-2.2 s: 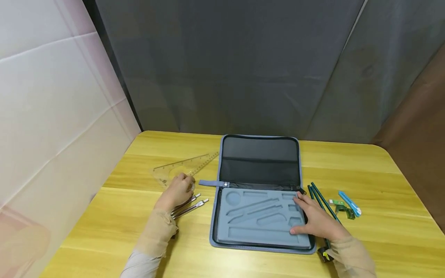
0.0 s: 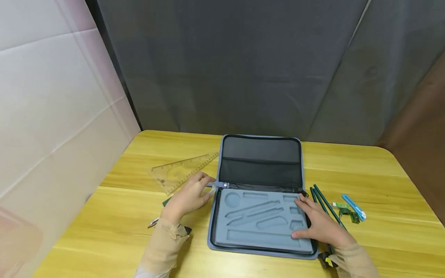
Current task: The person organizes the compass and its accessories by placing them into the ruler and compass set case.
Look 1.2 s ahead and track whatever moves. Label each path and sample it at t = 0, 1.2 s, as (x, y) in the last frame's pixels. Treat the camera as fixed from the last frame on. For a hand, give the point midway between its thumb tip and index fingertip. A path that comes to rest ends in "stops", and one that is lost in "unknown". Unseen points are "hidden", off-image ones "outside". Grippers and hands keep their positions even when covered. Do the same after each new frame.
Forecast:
small round clear tape roll: (211, 191) (231, 194)
left hand: (205, 186) (223, 191)

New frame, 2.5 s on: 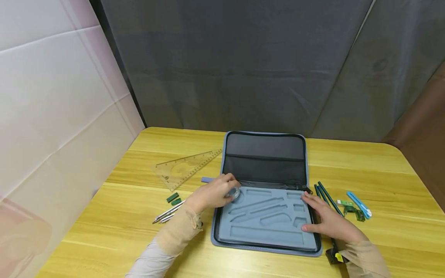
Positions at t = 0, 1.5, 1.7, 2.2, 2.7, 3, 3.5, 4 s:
left hand: (228, 192) (232, 197) (232, 199) stops

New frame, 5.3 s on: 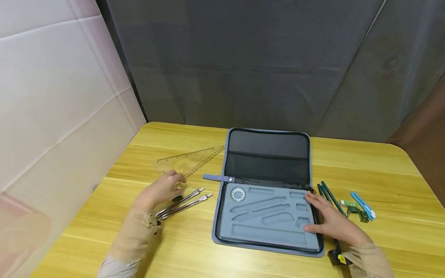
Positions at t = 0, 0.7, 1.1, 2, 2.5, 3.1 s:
green rectangular lead case: (174, 193) (174, 193) (175, 191) (177, 187) (180, 181) hidden

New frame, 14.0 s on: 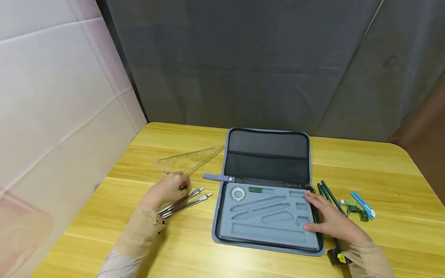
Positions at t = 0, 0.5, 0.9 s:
left hand: (179, 188) (189, 186) (196, 185)

